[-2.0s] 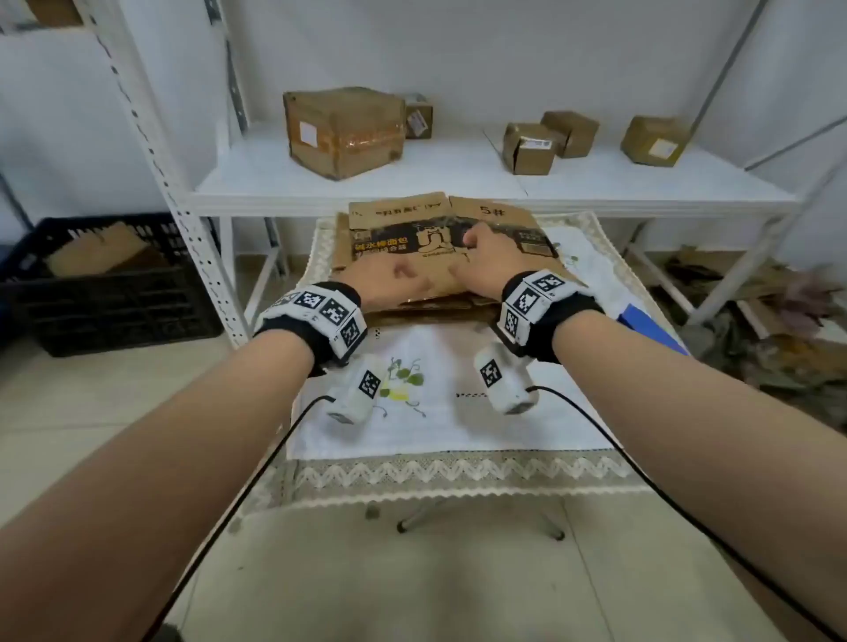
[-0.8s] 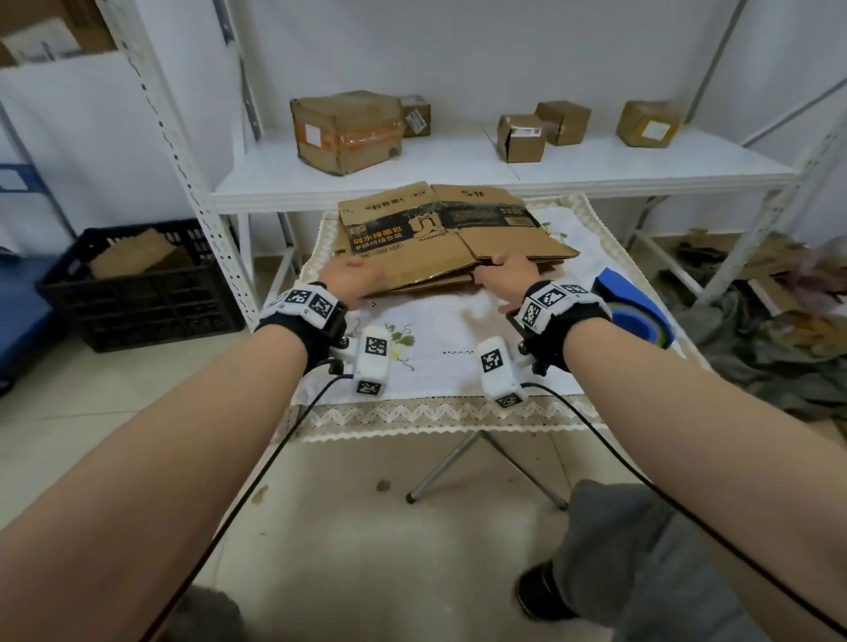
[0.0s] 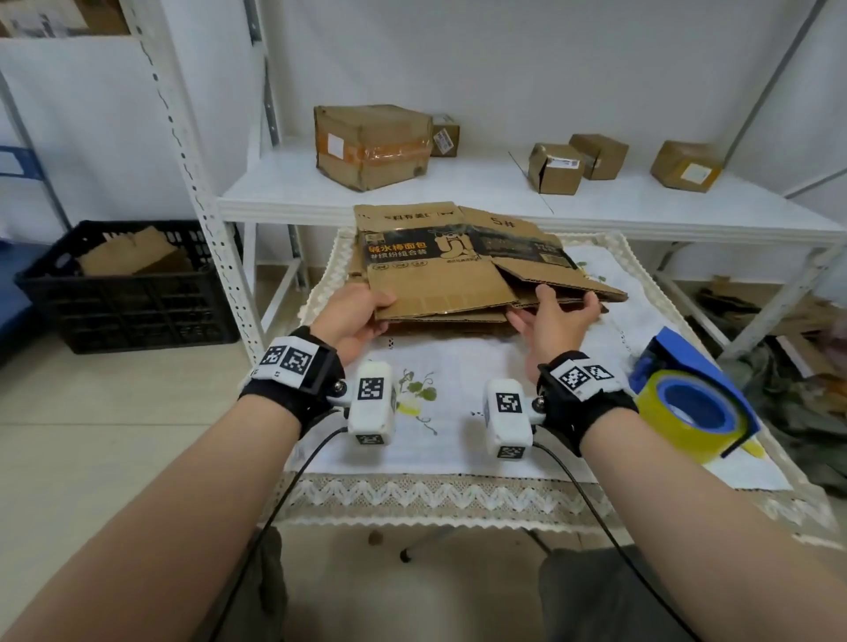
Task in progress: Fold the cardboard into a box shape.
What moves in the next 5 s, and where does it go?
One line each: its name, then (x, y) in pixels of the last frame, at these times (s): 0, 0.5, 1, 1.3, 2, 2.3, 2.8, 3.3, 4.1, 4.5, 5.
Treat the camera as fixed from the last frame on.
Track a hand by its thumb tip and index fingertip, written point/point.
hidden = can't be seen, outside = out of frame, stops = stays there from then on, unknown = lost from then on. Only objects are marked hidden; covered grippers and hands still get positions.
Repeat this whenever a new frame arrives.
brown cardboard box with black print: (463, 259) (460, 268) (455, 232) (434, 210) (430, 230) (450, 206) (453, 199) (435, 314) (412, 325) (423, 313) (446, 314)
left hand: (390, 300)/(393, 290) (376, 309)/(374, 298) (355, 281)/(356, 282) (325, 277)/(329, 263) (309, 235)/(314, 247) (332, 253)/(301, 224) (298, 228)/(287, 222) (263, 253)/(294, 251) (283, 289)/(297, 239) (318, 273)/(350, 269) (356, 254)/(349, 231)
right hand: (537, 289)/(581, 292) (563, 290)/(579, 312) (534, 320)/(567, 300) (561, 293)/(585, 289) (527, 263)/(538, 260) (556, 257)/(574, 244) (578, 267)/(588, 230) (583, 285)/(563, 288) (542, 342)/(529, 333) (542, 322)/(524, 330) (556, 302)/(523, 306)

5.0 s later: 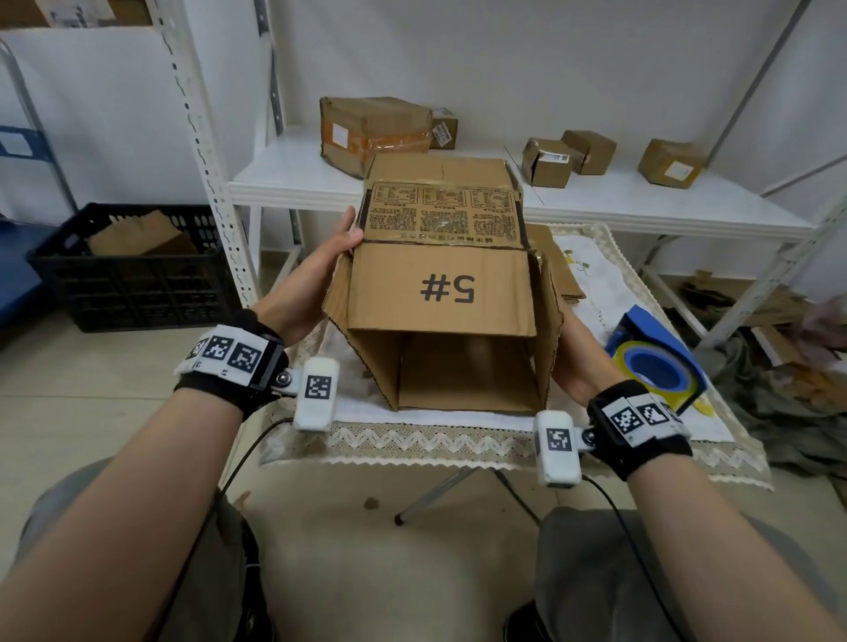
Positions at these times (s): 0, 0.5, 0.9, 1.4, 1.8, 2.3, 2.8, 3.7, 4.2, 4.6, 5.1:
brown cardboard box with black print: (442, 285) (460, 289) (461, 288) (465, 289) (455, 289) (448, 287) (438, 272) (421, 242) (409, 253) (407, 249) (412, 231)
left hand: (367, 229)/(359, 211) (385, 225)/(371, 193) (393, 224)/(394, 197) (402, 253)/(416, 202) (394, 268)/(411, 254) (385, 260)/(408, 200) (371, 256)/(385, 206) (363, 252)/(369, 184) (329, 266)/(333, 226) (329, 202)/(346, 227) (316, 164)/(348, 211)
right hand: (536, 275)/(510, 281) (528, 269)/(548, 210) (563, 269)/(550, 224) (563, 251)/(552, 213) (527, 284)/(541, 216) (588, 254)/(561, 290) (532, 304)/(513, 338) (515, 256)/(488, 277) (499, 263)/(474, 288) (470, 299)/(489, 297) (516, 250)/(487, 274)

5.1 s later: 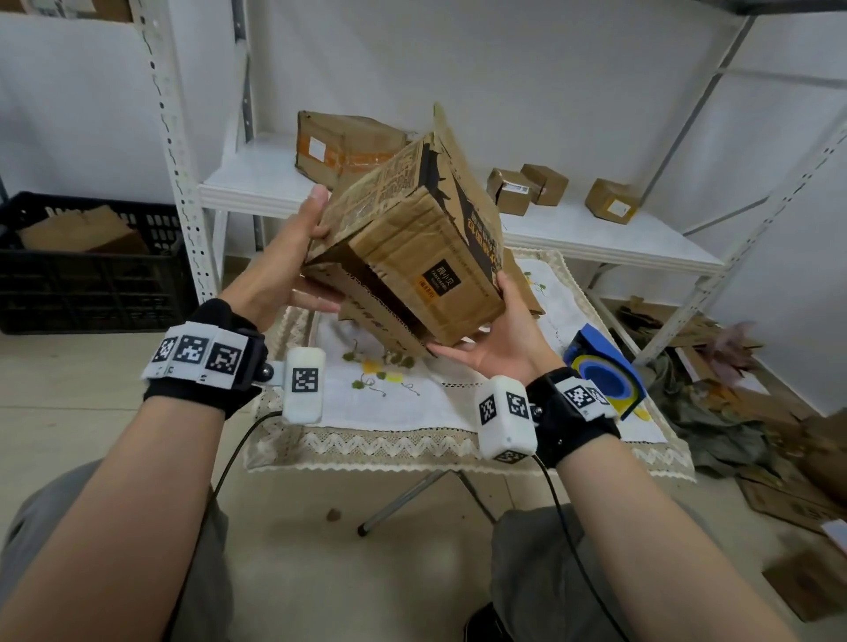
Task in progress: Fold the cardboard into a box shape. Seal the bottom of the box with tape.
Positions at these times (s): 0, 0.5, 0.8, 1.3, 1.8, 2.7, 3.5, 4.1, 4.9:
brown cardboard box with black print: (408, 249) (432, 237) (446, 237) (460, 243) (439, 311) (438, 324) (438, 331) stops
blue tape dispenser with yellow roll: (603, 373) (603, 373) (603, 373) (603, 373) (603, 373) (603, 373) (600, 378) (615, 366) (643, 245)
left hand: (323, 183)/(341, 226) (352, 224)/(388, 246) (370, 232)/(387, 246) (384, 238)/(398, 252) (356, 289)/(397, 303) (358, 261)/(352, 246) (369, 197)/(393, 215) (409, 221)/(423, 229) (334, 186)/(388, 242)
right hand: (492, 270)/(463, 290) (490, 279)/(476, 265) (482, 300)/(483, 283) (519, 276)/(499, 285) (475, 378)/(478, 351) (518, 294)/(495, 302) (609, 370)/(627, 353) (627, 384)/(641, 381) (575, 251)/(553, 248)

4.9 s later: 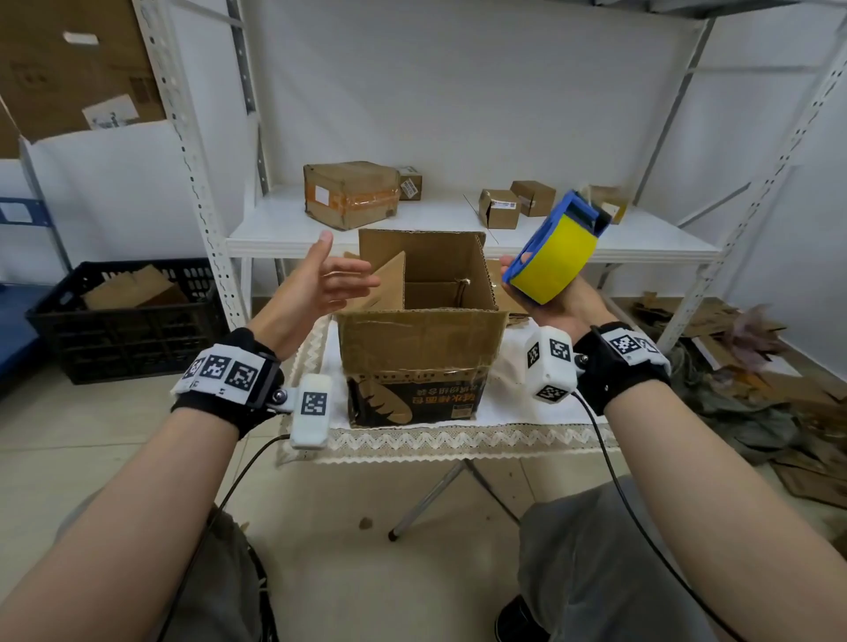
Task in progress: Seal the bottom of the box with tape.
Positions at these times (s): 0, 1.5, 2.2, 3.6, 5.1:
brown cardboard box with black print: (420, 338) (418, 337) (416, 345) (416, 354) (436, 308)
blue tape dispenser with yellow roll: (556, 249) (549, 312) (543, 316) stops
left hand: (323, 232)/(373, 269) (373, 298)/(385, 283) (374, 332)/(353, 258) (390, 338)/(382, 359) (393, 295)/(393, 306)
right hand: (533, 258)/(514, 257) (544, 340)/(547, 336) (453, 332)/(458, 285) (447, 307)/(459, 284) (490, 298)/(474, 313)

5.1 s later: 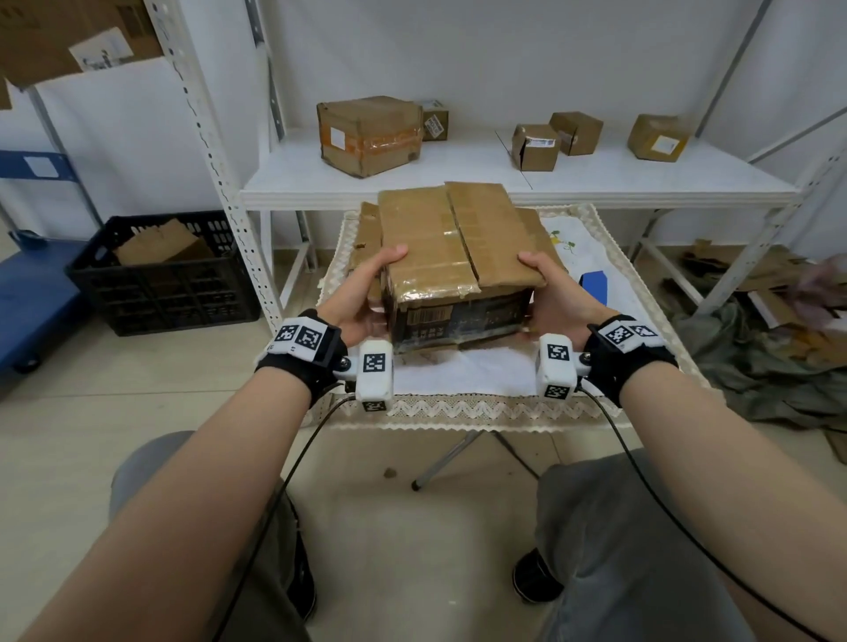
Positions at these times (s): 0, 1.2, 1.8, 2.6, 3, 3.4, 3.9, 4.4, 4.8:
brown cardboard box with black print: (457, 269) (439, 308) stops
blue tape dispenser with yellow roll: (593, 291) (593, 291) (568, 313) (508, 186) (479, 202) (473, 208) (478, 210) (482, 177) (545, 205)
left hand: (408, 255)/(409, 266) (400, 285)/(428, 244) (450, 297)/(462, 276) (433, 275)/(439, 261) (403, 150)/(428, 184) (429, 184)/(429, 193) (426, 213)/(420, 215) (412, 179)/(406, 181) (335, 157)/(328, 161)
right hand: (518, 258)/(499, 273) (475, 295)/(485, 320) (570, 315)/(606, 322) (509, 223)/(525, 198) (496, 250)/(499, 202) (495, 249)/(490, 198) (497, 250)/(494, 201) (516, 222)/(508, 165) (572, 240)/(568, 188)

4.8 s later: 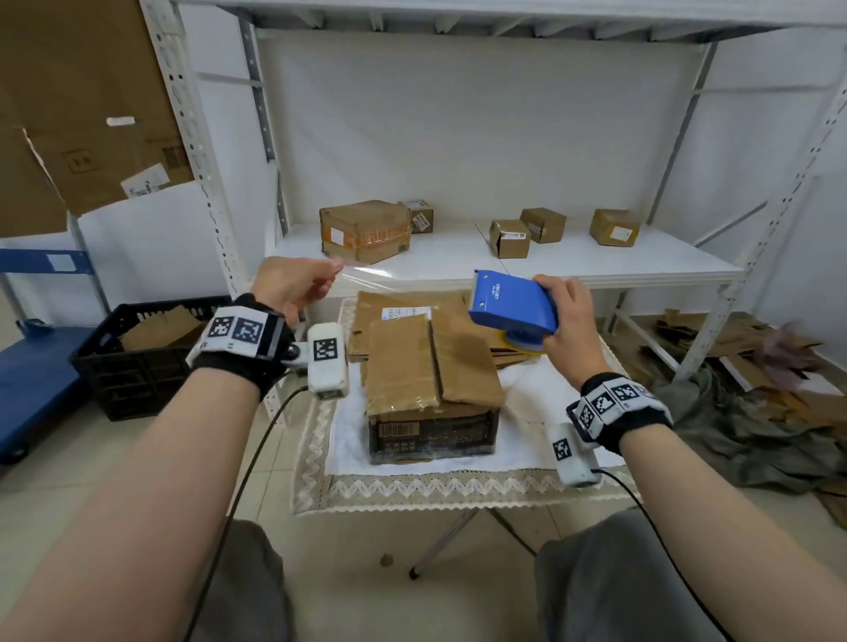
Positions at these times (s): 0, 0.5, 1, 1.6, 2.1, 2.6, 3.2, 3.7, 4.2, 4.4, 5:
blue tape dispenser with yellow roll: (512, 308) (514, 331) (526, 323) (546, 369) stops
strip of clear tape: (404, 278) (394, 296) (456, 275) (451, 293) (438, 299) (429, 315) (426, 338) (428, 354) (429, 362) stops
left hand: (341, 268)/(336, 272) (321, 255)/(315, 259) (429, 228)/(424, 228) (455, 232)/(433, 216) (435, 231)/(411, 211) (431, 244)/(417, 225) (427, 280)/(427, 273) (426, 309)/(428, 306) (426, 318)/(427, 317) stops
right hand: (542, 327)/(534, 286) (512, 356)/(527, 302) (517, 331)/(549, 305) (531, 334)/(545, 336) (443, 363)/(445, 348) (438, 393)/(427, 362) (432, 398)/(468, 339) (435, 389)/(464, 343) (435, 391)/(461, 341) (434, 389)/(459, 340) (435, 386)/(452, 334)

